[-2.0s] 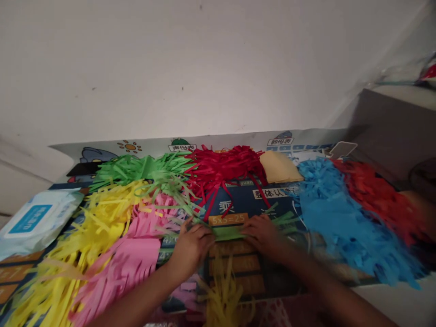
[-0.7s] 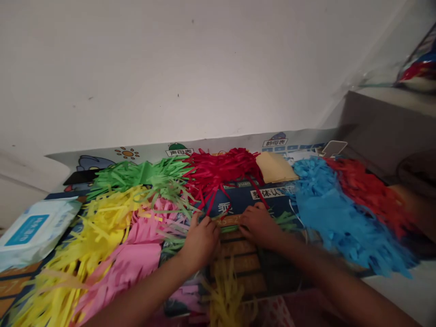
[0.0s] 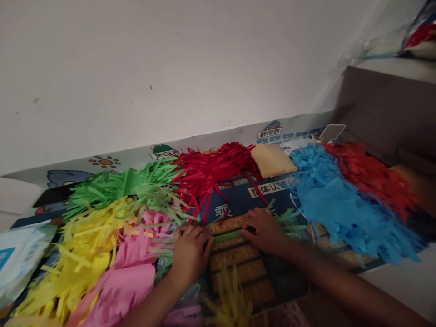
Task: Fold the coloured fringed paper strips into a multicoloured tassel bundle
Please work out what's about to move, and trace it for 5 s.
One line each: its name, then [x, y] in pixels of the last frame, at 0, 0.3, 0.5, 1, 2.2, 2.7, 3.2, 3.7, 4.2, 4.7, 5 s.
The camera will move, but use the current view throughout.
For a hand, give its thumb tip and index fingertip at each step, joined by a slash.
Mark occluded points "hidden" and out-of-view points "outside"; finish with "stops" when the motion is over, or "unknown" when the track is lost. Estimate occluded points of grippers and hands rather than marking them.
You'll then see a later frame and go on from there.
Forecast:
green fringed paper strip: [228, 236] [226, 235] [227, 235] [223, 230] [233, 274] [237, 306] [194, 257] [210, 277] [208, 280] [216, 276] [219, 283]
left hand: [210, 236]/[211, 240] [209, 237]/[210, 239] [213, 244]/[221, 244] [217, 237]/[220, 238] [212, 281]/[229, 270] [233, 285]/[242, 281] [191, 253]/[192, 246] [212, 257]/[217, 254] [210, 253]/[215, 256] [219, 266]/[225, 269] [222, 271]/[228, 274]
right hand: [242, 230]/[245, 233] [242, 228]/[245, 228] [239, 236]/[239, 237] [230, 232]/[230, 232] [232, 280]/[232, 277] [227, 283]/[232, 281] [267, 178]/[269, 176] [267, 179]/[268, 174] [251, 208]/[246, 207] [230, 261]/[234, 257] [234, 267]/[234, 267]

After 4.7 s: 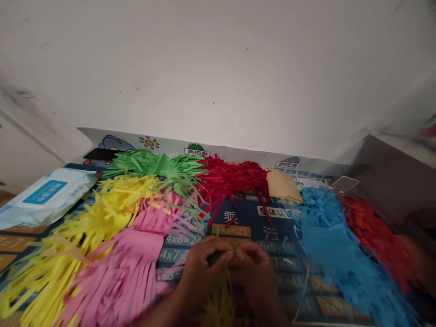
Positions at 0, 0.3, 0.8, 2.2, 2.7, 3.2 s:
green fringed paper strip: [223, 259] [224, 266] [224, 260] [225, 266] outside outside
white string: [305, 282] [305, 282] [305, 282] [303, 285] [302, 283] outside
left hand: [230, 250]/[233, 255] [230, 255]/[234, 260] [230, 259]/[234, 248] [234, 267]/[230, 268] [206, 326]/[211, 317] outside
right hand: [236, 252]/[240, 251] [239, 258]/[239, 258] [238, 261]/[237, 259] [299, 232]/[298, 233] [298, 236]/[299, 241] outside

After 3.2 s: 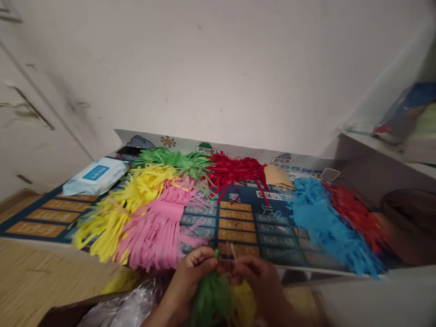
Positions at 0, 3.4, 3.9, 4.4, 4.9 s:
green fringed paper strip: [211, 292] hidden [277, 316] outside outside
multicoloured tassel bundle: [240, 306] [237, 322] [228, 312] outside outside
white string: [230, 258] hidden hidden [162, 318] [142, 321]
left hand: [219, 260]/[215, 259] [166, 321]/outside [143, 299]/[145, 312] unknown

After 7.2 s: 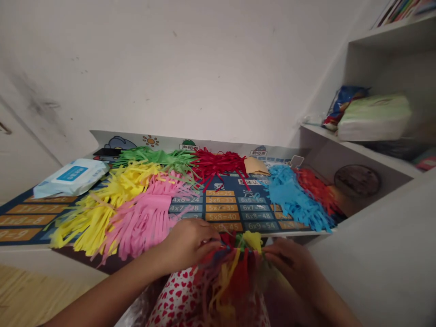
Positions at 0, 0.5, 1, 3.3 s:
green fringed paper strip: [263, 271] [265, 255] [240, 231] hidden
multicoloured tassel bundle: [233, 277] [229, 270] [223, 254] [223, 246]
white string: [262, 236] [253, 229] hidden hidden
left hand: [222, 244]/[222, 243] [230, 218]/[225, 225] [238, 283]/[248, 252] [242, 263]/[242, 276]
right hand: [267, 255]/[262, 256] [262, 231]/[272, 241] [250, 249]/[247, 261] [253, 283]/[247, 246]

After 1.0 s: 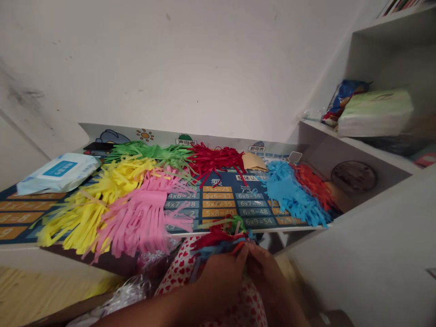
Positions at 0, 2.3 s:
left hand: [234, 278]/[245, 248] [239, 260]/[239, 273]
right hand: [247, 245]/[244, 257] [250, 280]/[244, 243]

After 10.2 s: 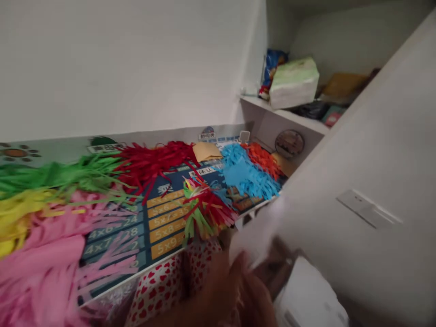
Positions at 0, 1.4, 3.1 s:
white printed packaging card: [255, 238] [160, 284] outside
left hand: [248, 255]/[243, 236] [148, 316]/[148, 304] unknown

